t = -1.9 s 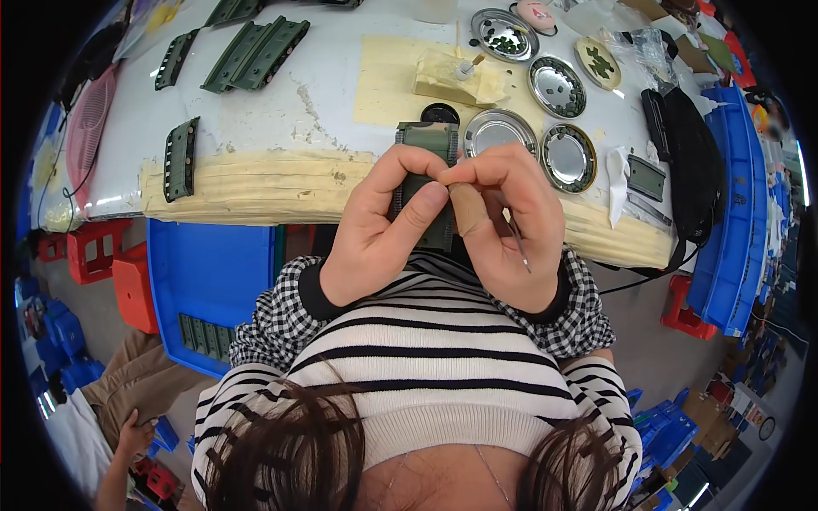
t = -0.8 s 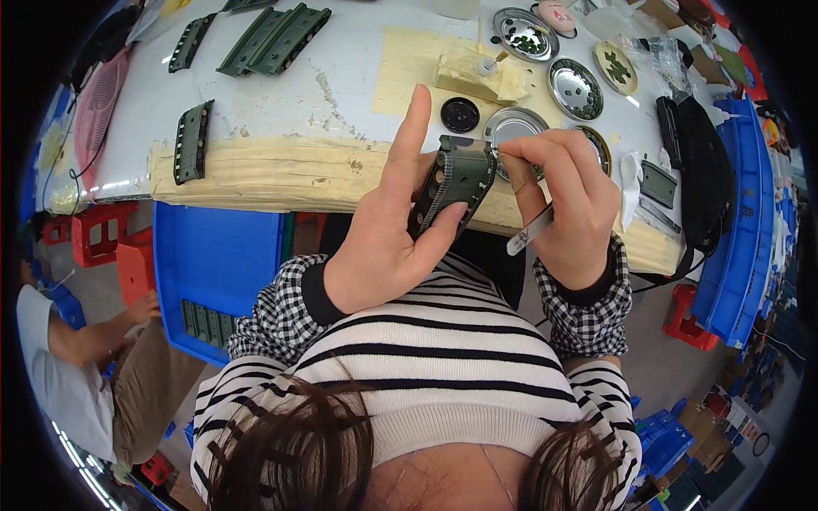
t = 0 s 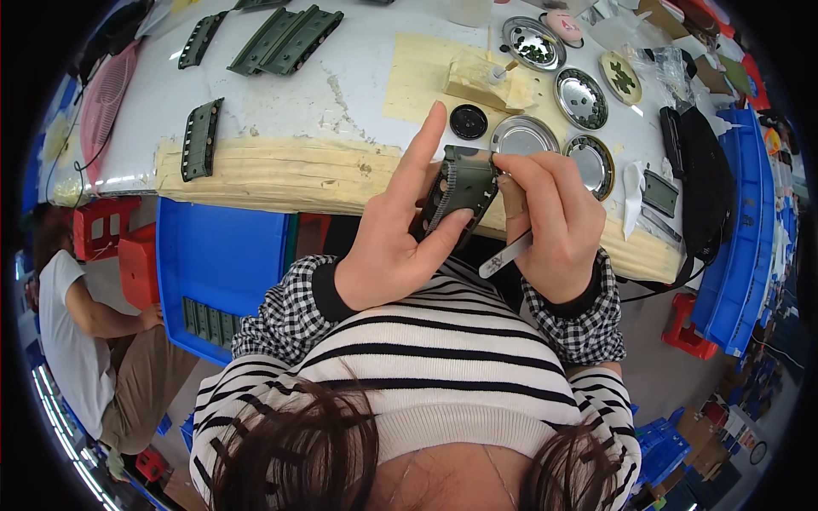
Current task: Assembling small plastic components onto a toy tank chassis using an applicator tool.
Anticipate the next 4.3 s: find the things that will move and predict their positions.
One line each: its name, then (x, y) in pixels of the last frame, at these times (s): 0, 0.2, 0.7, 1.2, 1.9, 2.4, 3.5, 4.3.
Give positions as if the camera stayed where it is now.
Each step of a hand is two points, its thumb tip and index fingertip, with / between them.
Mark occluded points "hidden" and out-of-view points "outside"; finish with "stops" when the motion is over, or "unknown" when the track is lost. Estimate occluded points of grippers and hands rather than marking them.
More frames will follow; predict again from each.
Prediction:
green toy tank chassis: (458, 195) (450, 181) (424, 189) (423, 216) (421, 186) (423, 175) hidden (286, 135)
metal tweezers: (514, 249) (590, 208) (559, 100) (585, 171) (597, 125) (583, 170) (548, 105) (581, 115)
thin needle glue applicator: (507, 69) (507, 69) (509, 72) (512, 117) (527, 68) (492, 110) (511, 72) (500, 64)
left hand: (464, 215)/(438, 110) (452, 203)/(439, 109) (421, 157)/(445, 115) (411, 155)/(471, 139) (381, 125)/(441, 107) (437, 196)/(450, 130) unknown
right hand: (506, 184)/(508, 154) (542, 166)/(554, 128) (535, 90)/(524, 62) (537, 115)/(516, 102) (559, 73)/(555, 67) (521, 108)/(513, 91) (536, 82)/(530, 62) (539, 78)/(540, 47)

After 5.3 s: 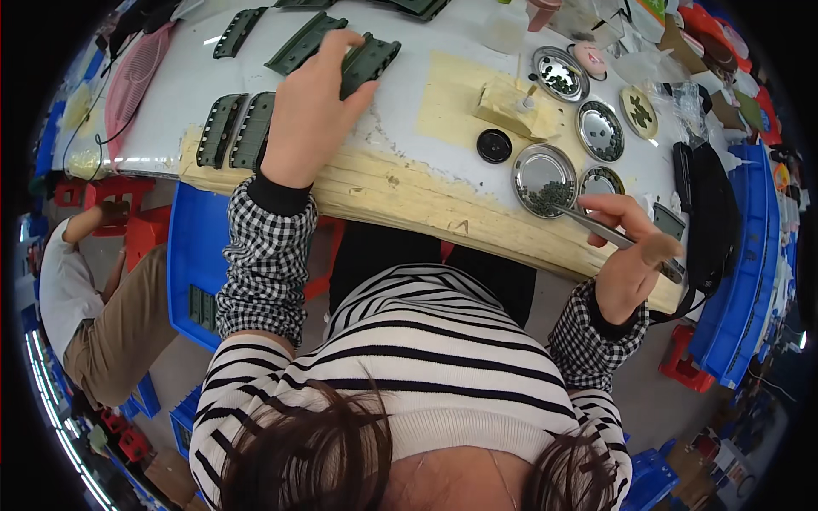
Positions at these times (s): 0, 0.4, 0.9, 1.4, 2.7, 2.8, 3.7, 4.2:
green toy tank chassis: (366, 64) (404, 128) (441, 184) (456, 193) (469, 202) stops
metal tweezers: (616, 238) (593, 212) (595, 209) (584, 198) (555, 248) (554, 248) (548, 252) (560, 244)
left hand: (377, 80)/(362, 47) (384, 111)/(419, 93) (449, 176)/(464, 168) (468, 184)/(470, 201) (459, 161)/(492, 188) (459, 160)/(491, 187) (459, 162)/(491, 189) (458, 167)/(495, 183)
right hand: (645, 214)/(584, 181) (555, 204)/(555, 191) (552, 196)/(550, 187) (550, 190)/(549, 183) (498, 234)/(509, 199) (497, 234)/(508, 199) (492, 237)/(502, 199) (505, 220)/(512, 192)

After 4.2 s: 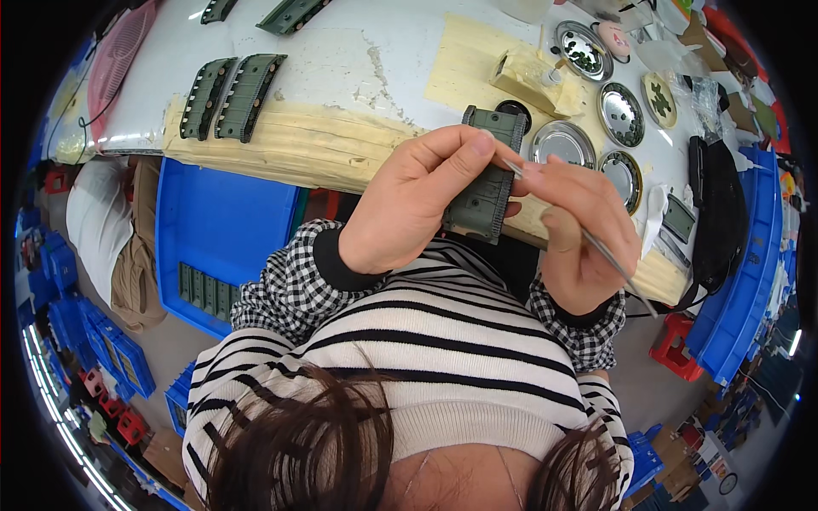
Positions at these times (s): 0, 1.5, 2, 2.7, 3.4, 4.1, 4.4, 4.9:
green toy tank chassis: (483, 175) (436, 127) (437, 128) (440, 131) (446, 134) (453, 140) stops
metal tweezers: (587, 234) (583, 233) (578, 232) (571, 240) (570, 251) (563, 261) stops
left hand: (477, 139)/(516, 160) (447, 117)/(458, 94) (446, 117)/(462, 98) (449, 118)/(465, 103) (452, 122)/(461, 93) (450, 125)/(468, 97) stops
right hand: (528, 202)/(539, 172) (562, 226)/(527, 179) (554, 218)/(527, 177) (521, 200)/(517, 181) (519, 215)/(524, 188) (514, 229)/(521, 201) (512, 237)/(520, 206) (510, 240)/(521, 206)

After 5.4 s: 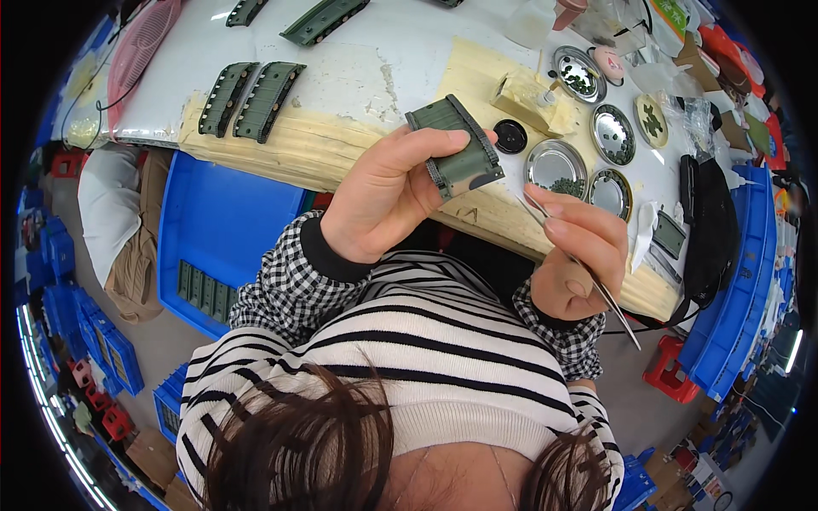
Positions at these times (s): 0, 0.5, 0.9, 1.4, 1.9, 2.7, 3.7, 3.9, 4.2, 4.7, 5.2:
green toy tank chassis: (454, 146) (439, 137) (461, 162) (501, 214) (492, 209) (488, 203) (449, 127) (442, 123) (464, 129) stops
metal tweezers: (583, 266) (610, 201) (613, 204) (579, 250) (594, 223) (591, 221) (578, 171) (600, 191) (572, 236) stops
left hand: (451, 127)/(472, 109) (448, 129)/(453, 99) (468, 148)/(475, 105) (487, 151)/(504, 191) (485, 147)/(488, 197) (481, 145)/(486, 198) (437, 128)/(458, 85) (429, 120)/(447, 81) (448, 123)/(458, 88) stops
right hand: (552, 263)/(551, 216) (585, 184)/(578, 183) (593, 182)/(578, 180) (518, 235)/(532, 196) (569, 211)/(543, 188) (565, 210)/(536, 188) (549, 151)/(538, 147) (569, 164)/(550, 155) (541, 213)/(519, 188) (530, 206)/(512, 186) (527, 205)/(512, 184)

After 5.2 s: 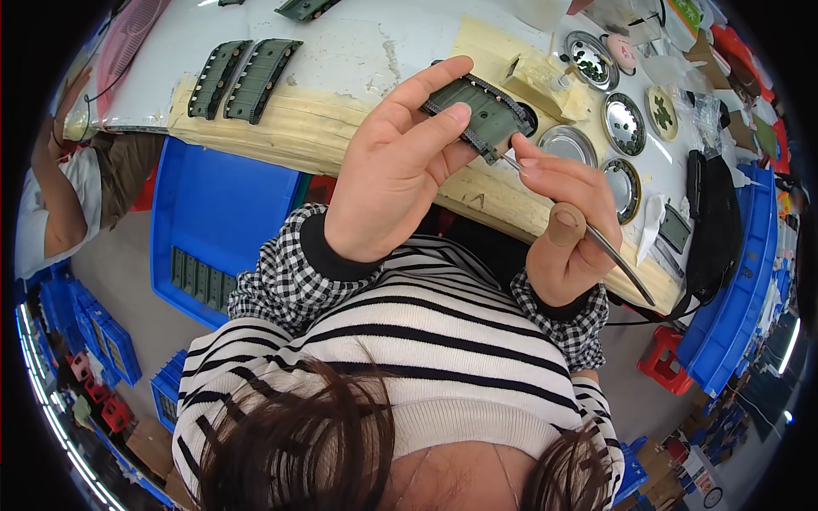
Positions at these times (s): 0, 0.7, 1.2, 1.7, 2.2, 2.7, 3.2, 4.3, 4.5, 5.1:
green toy tank chassis: (476, 115) (480, 113) (481, 175) (498, 175) (507, 173) (499, 175) (462, 163) (471, 163) (479, 169) (478, 172)
metal tweezers: (584, 226) (580, 242) (551, 211) (564, 214) (565, 212) (564, 214) (660, 236) (688, 218) (624, 242) (570, 234)
left hand: (464, 105)/(470, 68) (460, 106)/(478, 64) (460, 128)/(501, 120) (466, 134)/(475, 190) (482, 156)/(495, 174) (472, 195)/(490, 149) (433, 113)/(485, 109) (482, 180)/(480, 130) (491, 184)/(488, 133) (490, 192)/(482, 151)
right hand: (542, 195)/(527, 172) (534, 209)/(529, 178) (512, 196)/(534, 150) (526, 182)/(543, 160) (528, 184)/(546, 162) (528, 187)/(547, 158) (671, 168)/(652, 138) (644, 161)/(651, 145) (579, 166)/(584, 144) (537, 160)/(545, 142)

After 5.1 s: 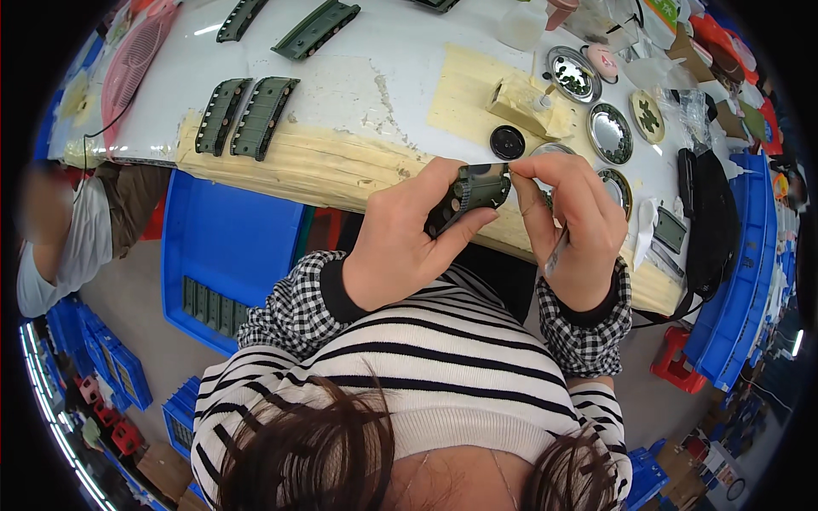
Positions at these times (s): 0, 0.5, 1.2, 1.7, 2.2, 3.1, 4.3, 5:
green toy tank chassis: (469, 197) (471, 198) (464, 201) (475, 207) (470, 224) (480, 211) (474, 190) (458, 210)
metal tweezers: (557, 249) (535, 265) (628, 197) (636, 235) (569, 262) (554, 251) (622, 163) (621, 188)
thin needle glue applicator: (548, 93) (548, 93) (548, 93) (548, 93) (548, 93) (548, 93) (548, 93) (552, 140)
left hand: (481, 216)/(471, 177) (486, 216)/(479, 174) (474, 190)/(480, 166) (480, 200)/(449, 104) (485, 199)/(497, 208) (483, 223)/(494, 139) (480, 185)/(490, 132) (446, 154)/(499, 142)
right hand: (522, 181)/(527, 164) (520, 193)/(520, 167) (615, 190)/(616, 176) (610, 206)/(616, 194) (504, 217)/(517, 202) (515, 195)/(525, 175) (586, 129)/(587, 96) (588, 130)/(569, 116)

